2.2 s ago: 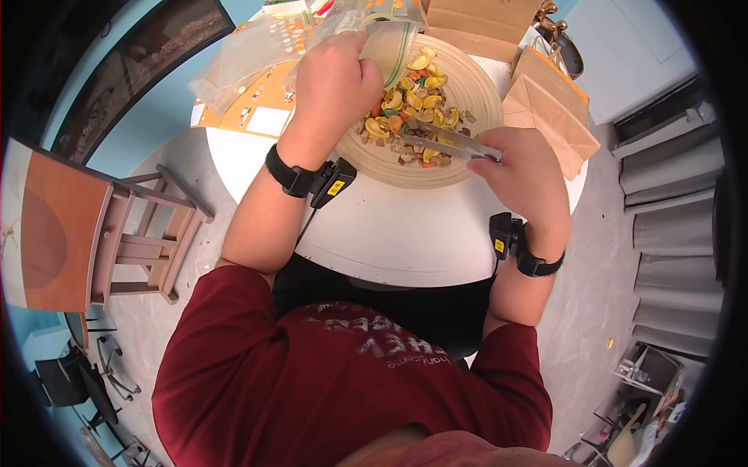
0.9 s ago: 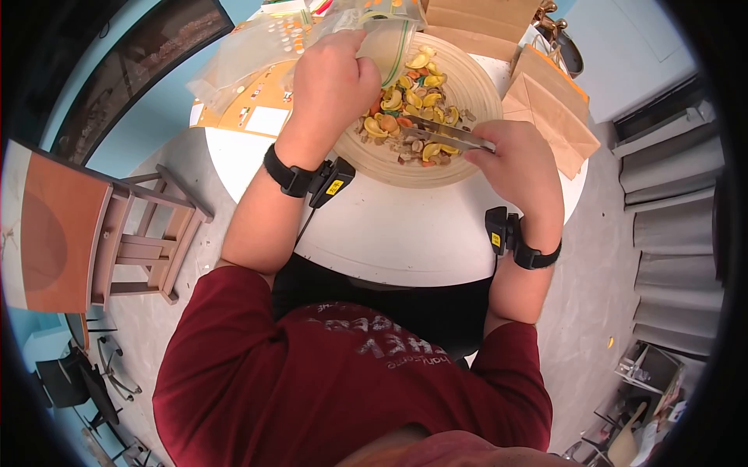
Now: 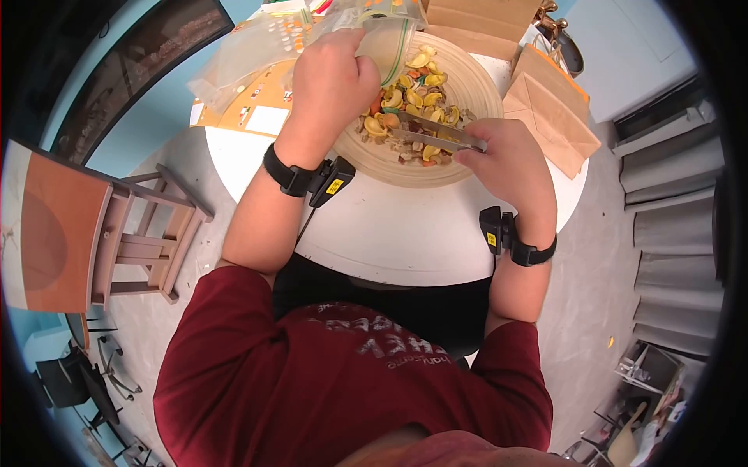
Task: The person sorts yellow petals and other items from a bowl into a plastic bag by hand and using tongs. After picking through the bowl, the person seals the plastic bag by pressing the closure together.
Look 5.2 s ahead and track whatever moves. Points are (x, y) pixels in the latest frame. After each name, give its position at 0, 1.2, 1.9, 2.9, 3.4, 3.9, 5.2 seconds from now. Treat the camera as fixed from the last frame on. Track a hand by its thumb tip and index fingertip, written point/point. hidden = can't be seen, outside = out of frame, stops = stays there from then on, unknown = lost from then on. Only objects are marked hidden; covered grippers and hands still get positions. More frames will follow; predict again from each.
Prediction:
metal tongs: (439, 133) (448, 136) (457, 118) (447, 131) (453, 97) (449, 121) (487, 114)
clear zip bag with green seal: (379, 46) (380, 50) (378, 48) (379, 50) (378, 49) (378, 47) (357, 29)
left hand: (356, 56)/(363, 29) (360, 58)/(365, 34) (359, 58)/(364, 39) (360, 58)/(365, 33) (358, 58)/(364, 33) (357, 58)/(363, 33) (339, 43)/(336, 13)
right hand: (464, 155)/(468, 144) (470, 154)/(474, 145) (475, 140)/(482, 129) (471, 150)/(474, 140) (470, 127)/(478, 117) (468, 140)/(476, 135) (501, 136)/(512, 129)

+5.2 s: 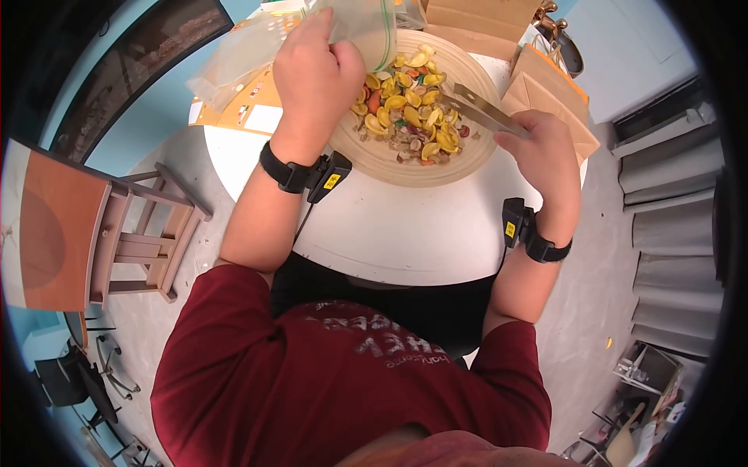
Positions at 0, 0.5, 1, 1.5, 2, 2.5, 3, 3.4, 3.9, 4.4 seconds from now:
metal tongs: (486, 113) (474, 108) (437, 86) (477, 120) (451, 83) (456, 109) (480, 100) (461, 86) (455, 109) (472, 105)
clear zip bag with green seal: (356, 28) (371, 41) (375, 48) stops
left hand: (338, 42)/(336, 12) (352, 52)/(357, 24) (361, 59)/(367, 34) stops
right hand: (500, 136)/(511, 129) (489, 130)/(498, 125) (462, 110)/(473, 106) (496, 139)/(504, 135) (474, 108)/(485, 103) (471, 131)/(479, 127) (493, 123)/(500, 119) (471, 115)/(484, 110) (468, 130)/(478, 127) (486, 126)/(492, 121)

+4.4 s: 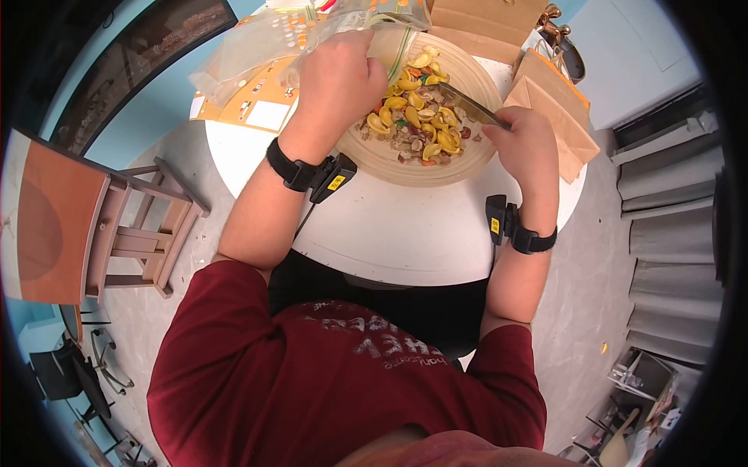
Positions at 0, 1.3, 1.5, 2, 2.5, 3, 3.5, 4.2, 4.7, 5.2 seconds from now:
metal tongs: (475, 107) (467, 101) (475, 104) (513, 91) (481, 93) (460, 88) (460, 95) (478, 94) (462, 76) (457, 97)
right hand: (488, 129)/(494, 123) (478, 125)/(490, 126) (488, 121)/(497, 118) (511, 110)/(524, 110) (487, 117)/(502, 109) (475, 113)/(482, 94) (476, 116)/(483, 102) (496, 112)/(501, 103) (475, 102)/(485, 89) (475, 113)/(479, 102)

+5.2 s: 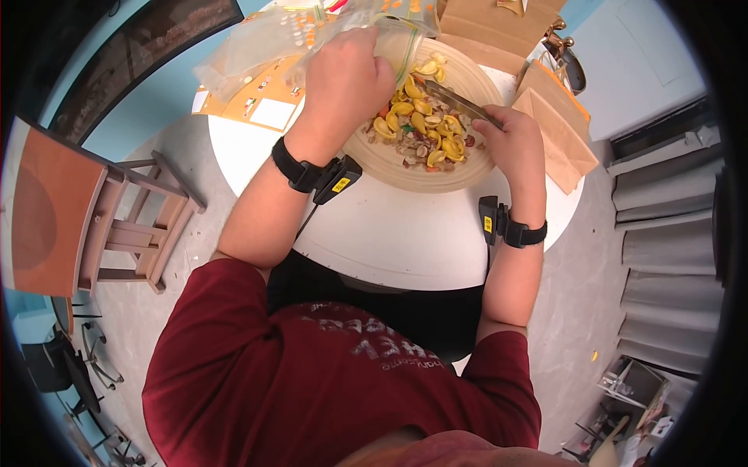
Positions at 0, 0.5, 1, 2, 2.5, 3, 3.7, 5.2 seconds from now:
metal tongs: (463, 105) (477, 91) (471, 102) (482, 87) (456, 105) (460, 103) (482, 107) (501, 161)
clear zip bag with green seal: (387, 43) (386, 46) (385, 45) (387, 46) (360, 28) (353, 20) (357, 23) (373, 30)
left hand: (370, 57)/(374, 30) (371, 59)/(375, 33) (371, 59)/(373, 33) (372, 59)/(376, 33) (342, 37)/(332, 6) (338, 33)/(321, 0) (346, 36)/(331, 1) (360, 44)/(350, 8)
right hand: (480, 122)/(484, 111) (494, 114)/(501, 103) (487, 122)/(494, 112) (499, 113)/(506, 103) (468, 127)/(475, 113) (473, 127)/(479, 116) (492, 120)/(503, 128) (508, 187)/(529, 193)

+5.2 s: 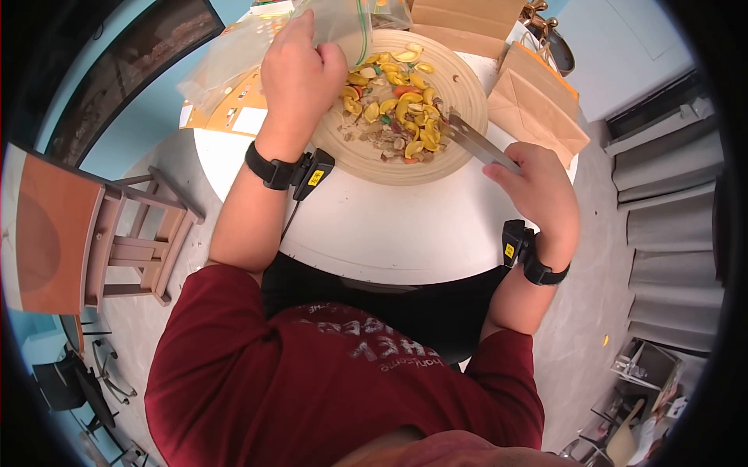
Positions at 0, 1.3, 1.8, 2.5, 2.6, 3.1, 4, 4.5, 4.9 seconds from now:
metal tongs: (482, 146) (473, 87) (476, 124) (467, 113) (441, 81) (425, 113) (400, 70) (442, 91) (466, 79)
clear zip bag with green seal: (334, 28) (348, 39) (344, 37) (348, 39) (350, 40) (336, 34) (332, 33) (294, 20) (282, 26)
left hand: (323, 43)/(311, 10) (329, 48)/(333, 21) (326, 49)/(328, 23) (327, 47)/(330, 19) (330, 50)/(333, 23) (318, 45)/(316, 18) (318, 43)/(318, 17) (266, 29)/(266, 3) (241, 35)/(253, 8)
right hand: (491, 172)/(514, 176) (480, 114)/(501, 129) (492, 147)/(503, 140) (483, 130)/(491, 121) (464, 117)/(474, 109) (442, 130)/(452, 122) (414, 93)/(441, 101) (458, 113)/(474, 101) (479, 93)/(495, 82)

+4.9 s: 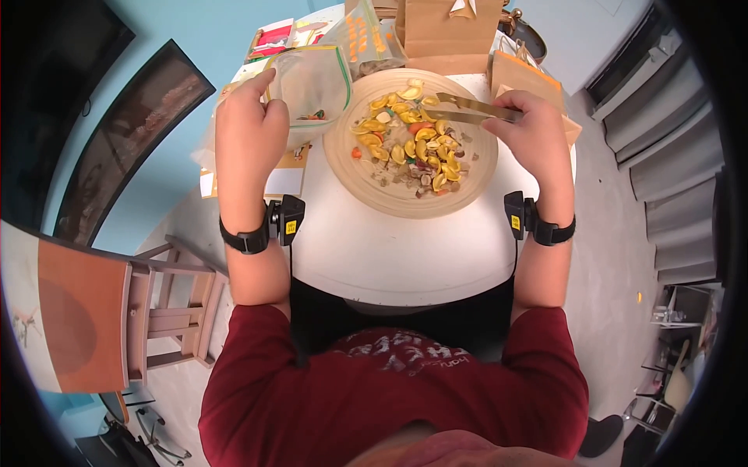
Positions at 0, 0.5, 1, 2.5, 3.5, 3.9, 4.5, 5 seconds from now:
metal tongs: (475, 111) (479, 106) (481, 113) (414, 101) (388, 123) (394, 119) (415, 100) (407, 103)
clear zip bag with green seal: (306, 91) (309, 95) (322, 97) (316, 108) (312, 107) (315, 110) (318, 112) (316, 116)
small orange petal: hidden hidden hidden (369, 134) (369, 134) (353, 152) (346, 118) (334, 114)
left hand: (270, 105)/(270, 75) (279, 110)/(282, 82) (288, 119)/(295, 84) (286, 117)/(294, 87) (283, 116)/(287, 83) (286, 119)/(290, 88) (325, 129)/(314, 115) (329, 128)/(320, 128)
right hand: (488, 122)/(498, 107) (494, 111)/(506, 95) (482, 111)/(490, 92) (396, 113)/(400, 108) (366, 148)/(367, 130) (374, 139)/(373, 133) (408, 100)/(408, 83) (391, 108)/(396, 90)

